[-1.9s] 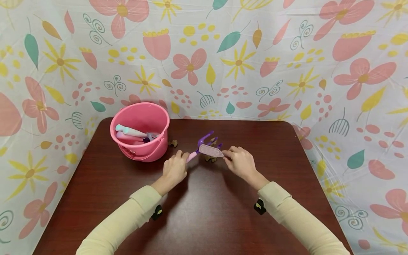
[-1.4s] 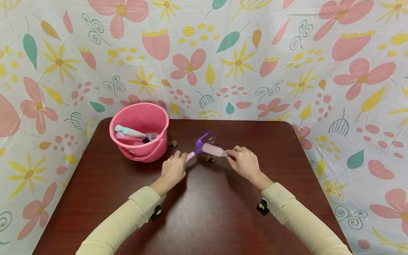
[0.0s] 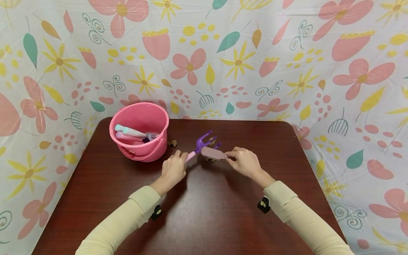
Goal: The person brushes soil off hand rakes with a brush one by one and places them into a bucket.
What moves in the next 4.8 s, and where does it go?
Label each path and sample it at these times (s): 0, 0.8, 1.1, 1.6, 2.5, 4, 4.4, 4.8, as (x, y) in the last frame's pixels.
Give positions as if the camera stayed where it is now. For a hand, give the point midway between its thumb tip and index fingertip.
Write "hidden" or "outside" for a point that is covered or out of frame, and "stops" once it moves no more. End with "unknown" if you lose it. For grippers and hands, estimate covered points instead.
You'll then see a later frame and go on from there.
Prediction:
pale pink brush: (215, 154) (212, 149) (212, 153) (217, 146) (214, 150) (213, 149) (215, 147) (219, 145)
right hand: (233, 157) (230, 153) (229, 157) (234, 151) (232, 154) (230, 154) (233, 151) (237, 149)

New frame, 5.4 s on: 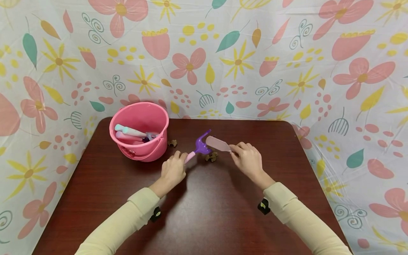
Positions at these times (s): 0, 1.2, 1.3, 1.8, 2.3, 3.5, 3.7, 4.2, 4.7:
pale pink brush: (219, 145) (226, 144) (226, 144) (215, 152) (221, 150) (231, 141) stops
left hand: (191, 161) (189, 162) (189, 162) (190, 161) (189, 162) (191, 164) (192, 163) (198, 164) (200, 163)
right hand: (237, 149) (244, 148) (243, 148) (234, 156) (239, 154) (249, 146) (250, 146) (248, 147) (245, 147)

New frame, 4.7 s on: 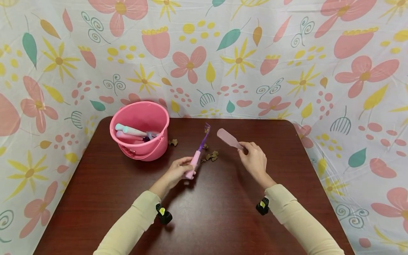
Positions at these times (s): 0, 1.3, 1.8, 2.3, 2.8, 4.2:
pale pink brush: (229, 139) (213, 141) (214, 140) (219, 137) (220, 135) (228, 134)
right hand: (246, 146) (230, 147) (230, 146) (234, 144) (235, 142) (244, 139)

